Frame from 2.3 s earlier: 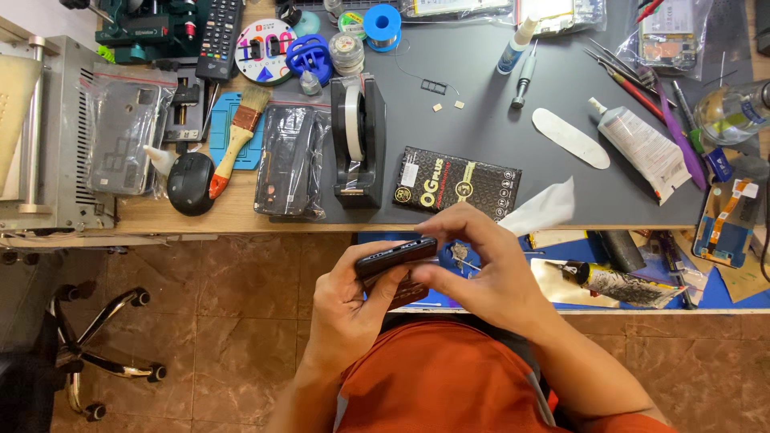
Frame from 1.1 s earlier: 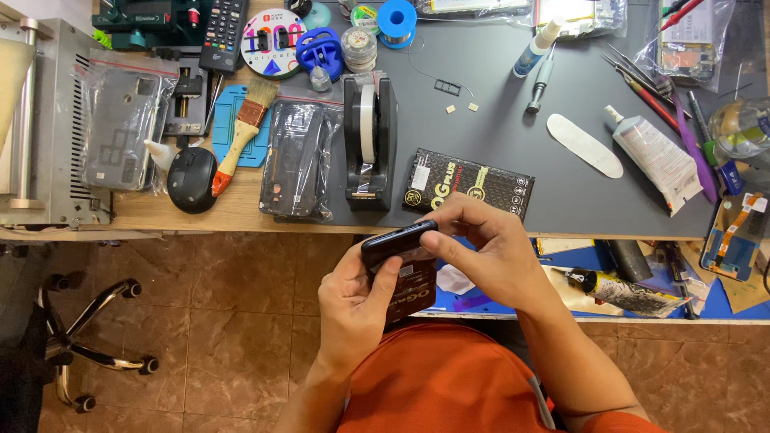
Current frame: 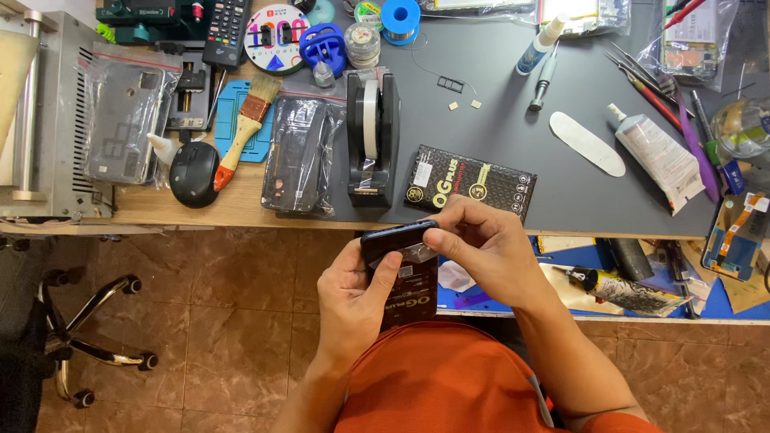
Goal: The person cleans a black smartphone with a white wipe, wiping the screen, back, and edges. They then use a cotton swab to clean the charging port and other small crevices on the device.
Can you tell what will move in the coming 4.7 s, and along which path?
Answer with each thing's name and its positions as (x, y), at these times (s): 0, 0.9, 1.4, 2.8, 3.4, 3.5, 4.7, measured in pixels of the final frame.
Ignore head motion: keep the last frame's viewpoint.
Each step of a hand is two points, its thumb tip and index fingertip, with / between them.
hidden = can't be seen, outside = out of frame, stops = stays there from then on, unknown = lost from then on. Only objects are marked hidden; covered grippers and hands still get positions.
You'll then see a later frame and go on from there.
left hand: (394, 256)/(397, 240) (404, 260)/(400, 242) (404, 260)/(383, 213) (408, 260)/(395, 220) (418, 262)/(412, 244) (417, 270)/(411, 247) (429, 296)/(407, 246)
right hand: (430, 234)/(435, 239) (418, 260)/(436, 247) (430, 247)/(438, 248) (421, 253)/(426, 243) (467, 237)/(469, 237) (482, 230)/(494, 258) (431, 270)/(441, 252)

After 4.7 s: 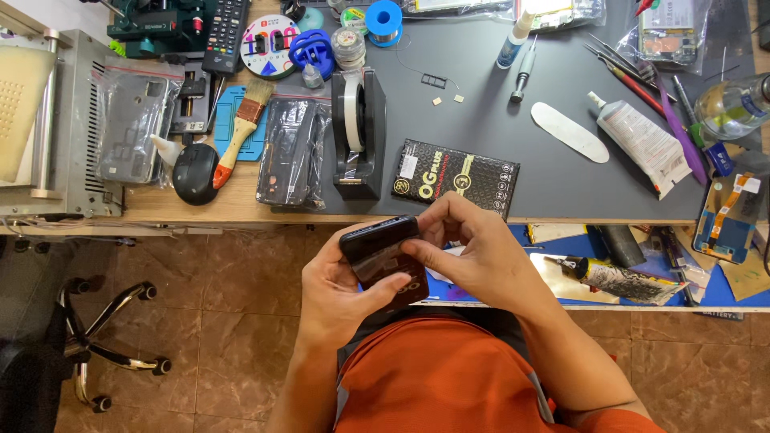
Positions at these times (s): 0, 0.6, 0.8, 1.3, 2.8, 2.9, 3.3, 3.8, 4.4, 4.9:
black smartphone with printed film: (385, 262) (362, 251) (374, 256) (377, 274) (415, 301) (411, 299) (416, 297) (423, 257) (424, 276) (420, 262)
white wipe: (445, 265) (445, 265) (445, 265) (453, 259) (453, 262) (453, 266) (463, 271) (444, 213) (425, 226) (418, 232)
left hand: (408, 277)/(386, 229) (360, 229)/(342, 213) (365, 230)/(355, 216) (361, 242)/(358, 225) (426, 265)/(419, 237) (423, 263)/(418, 237) (431, 264)/(426, 242) (441, 243)/(434, 222) (432, 260)/(440, 247) (434, 254)/(440, 232)
right hand: (409, 251)/(419, 234) (475, 255)/(474, 250) (457, 264)/(462, 239) (495, 250)/(493, 247) (453, 242)/(446, 236) (452, 240)/(445, 233) (452, 238)/(447, 236) (462, 220)/(457, 202) (419, 236)/(419, 230) (425, 231)/(425, 226)

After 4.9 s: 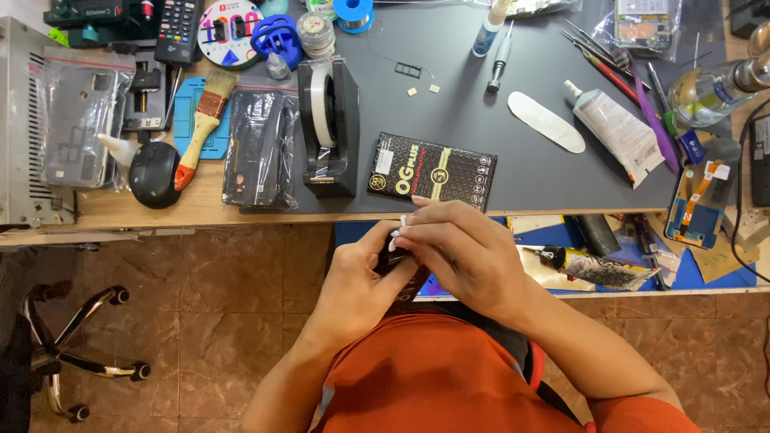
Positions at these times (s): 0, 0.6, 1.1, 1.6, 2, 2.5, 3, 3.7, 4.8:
black smartphone with printed film: (401, 267) (386, 266) (378, 271) (389, 273) (400, 255) (381, 264) (266, 272) (270, 280) (289, 290)
white wipe: (398, 233) (397, 242) (476, 229) (458, 297) (462, 304) stops
left hand: (415, 258)/(420, 235) (405, 262)/(404, 239) (392, 252)/(385, 230) (413, 261)/(411, 234) (419, 258)/(416, 245) (398, 267)/(397, 239) (259, 253)/(239, 236) (241, 241)/(245, 223) (305, 282)/(295, 251)
right hand: (404, 236)/(403, 232) (402, 236)/(401, 232) (455, 250)/(455, 245) (416, 246)/(422, 230) (403, 256)/(418, 238) (409, 242)/(407, 244) (375, 196)/(374, 188) (326, 173)/(333, 172) (313, 239)/(319, 180)

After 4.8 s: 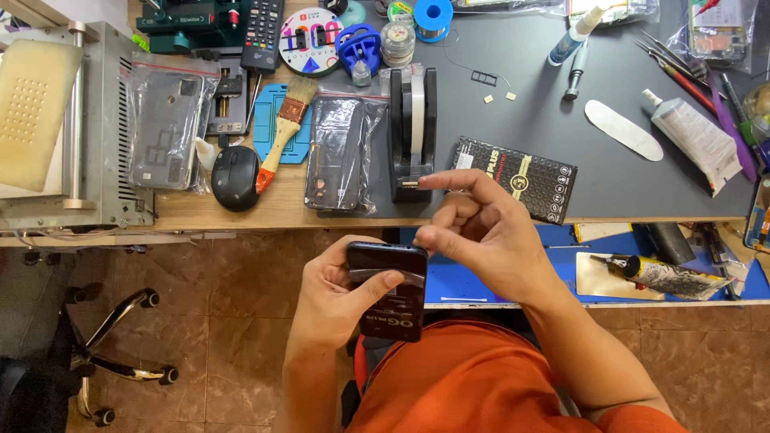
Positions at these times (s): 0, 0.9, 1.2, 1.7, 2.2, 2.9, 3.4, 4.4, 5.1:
black smartphone with printed film: (387, 290) (389, 283) (387, 283) (399, 341) (381, 280) (361, 263) (408, 260) (430, 264) (343, 279)
left hand: (404, 282)/(391, 251) (402, 271)/(394, 251) (399, 275)/(393, 255) (399, 320)/(409, 276) (394, 265)/(379, 241) (376, 245)/(358, 228) (434, 269)/(397, 167) (443, 278)/(420, 179) (409, 257)/(438, 200)
right hand: (422, 238)/(426, 179) (438, 270)/(417, 216) (429, 262)/(433, 256) (413, 317)/(418, 257) (413, 171)/(421, 166) (419, 194)/(426, 196) (431, 268)/(423, 263) (434, 255)/(434, 255) (436, 241)/(454, 231)

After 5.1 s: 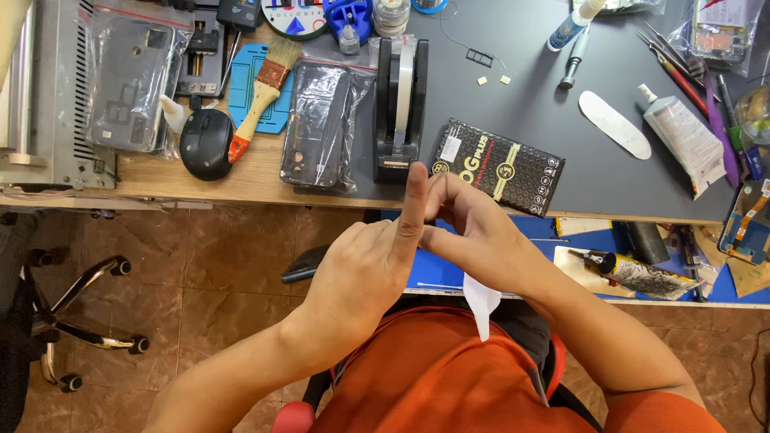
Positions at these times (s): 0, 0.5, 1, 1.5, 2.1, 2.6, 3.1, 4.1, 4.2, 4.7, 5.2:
black smartphone with printed film: (315, 261) (404, 225) (426, 225) (446, 245) (439, 239) (429, 233) (423, 232) (393, 198) (387, 197) (478, 226) (430, 185)
left hand: (386, 243)/(419, 185) (420, 222)/(400, 200) (443, 214)/(409, 177) (410, 212)/(420, 151) (401, 205)/(411, 153) (390, 195)/(398, 153) (382, 195)/(388, 159) (355, 179)/(359, 164) (347, 183)/(347, 164) (435, 260)/(434, 180) (428, 185)/(417, 158)
right hand: (416, 229)/(434, 220) (457, 220)/(438, 169) (457, 188)/(454, 174) (461, 194)/(448, 183) (453, 184)/(437, 163) (443, 178)/(433, 155) (432, 179)/(423, 157) (408, 259)/(408, 222) (415, 240)/(420, 231) (497, 216)/(503, 211) (524, 184)/(517, 151)

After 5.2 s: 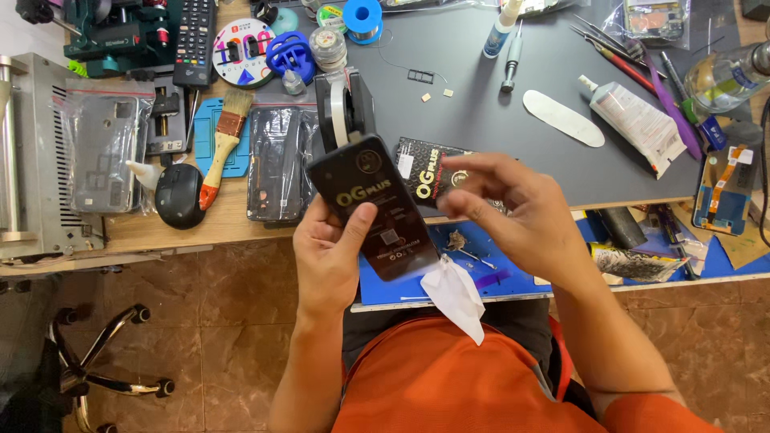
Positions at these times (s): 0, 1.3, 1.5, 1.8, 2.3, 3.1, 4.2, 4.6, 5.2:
black smartphone with printed film: (373, 208) (405, 203) (409, 202) (414, 208) (430, 232) (441, 236) (387, 236) (355, 251) (381, 262)
white wipe: (455, 298) (455, 298) (455, 298) (455, 298) (455, 298) (455, 298) (455, 298) (453, 303) (565, 217)
left hand: (368, 209)/(360, 183) (404, 209)/(391, 186) (408, 210)/(399, 192) (419, 218)/(410, 208) (422, 232)/(428, 227) (429, 234)/(436, 211) (389, 233)/(377, 213) (349, 240)/(334, 226) (370, 248)/(351, 221)
right hand: (453, 196)/(445, 166) (443, 233)/(477, 166) (447, 235)/(463, 173) (454, 241)/(440, 198) (457, 216)/(444, 219) (459, 232)/(482, 159) (467, 237)/(464, 213) (437, 269)/(446, 267) (598, 201)/(583, 189)

